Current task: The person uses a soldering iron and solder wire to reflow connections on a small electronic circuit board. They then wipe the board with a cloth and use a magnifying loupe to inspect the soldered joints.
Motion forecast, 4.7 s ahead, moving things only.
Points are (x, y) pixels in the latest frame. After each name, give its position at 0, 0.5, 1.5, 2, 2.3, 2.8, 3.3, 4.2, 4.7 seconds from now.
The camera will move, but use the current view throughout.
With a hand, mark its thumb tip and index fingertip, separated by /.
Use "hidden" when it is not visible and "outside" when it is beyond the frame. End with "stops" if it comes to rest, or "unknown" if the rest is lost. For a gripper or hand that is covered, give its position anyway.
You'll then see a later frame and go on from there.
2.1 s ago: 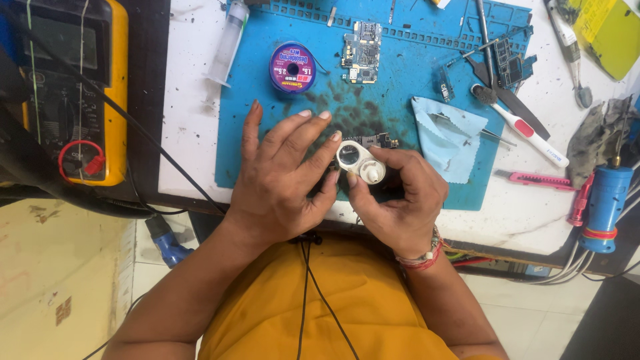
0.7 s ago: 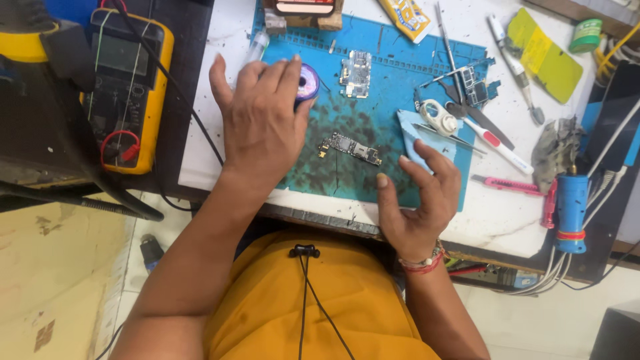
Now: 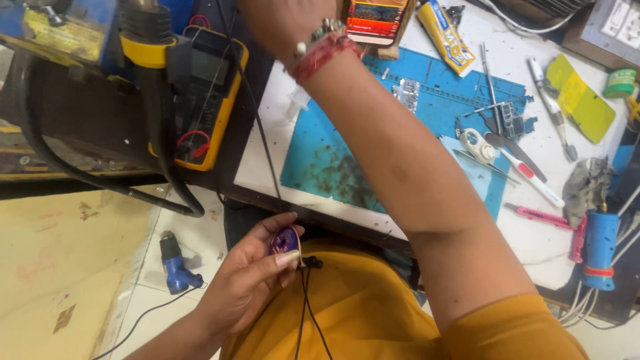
purple spool of solder wick: (286, 245) (266, 242) (355, 176) (359, 203) (346, 197) (351, 180) (350, 182) (352, 183) (357, 177)
black soldering iron: hidden (349, 63) (436, 177) (419, 175) (428, 172) (439, 174) (422, 224) (413, 226) (411, 226)
left hand: (285, 255)/(295, 221) (263, 239)/(274, 208) (361, 163)/(362, 152) (373, 193)/(370, 183) (377, 190)/(377, 181) (375, 162)/(376, 154) (373, 166)/(371, 159) (371, 170)/(371, 162) (369, 180)/(377, 141)

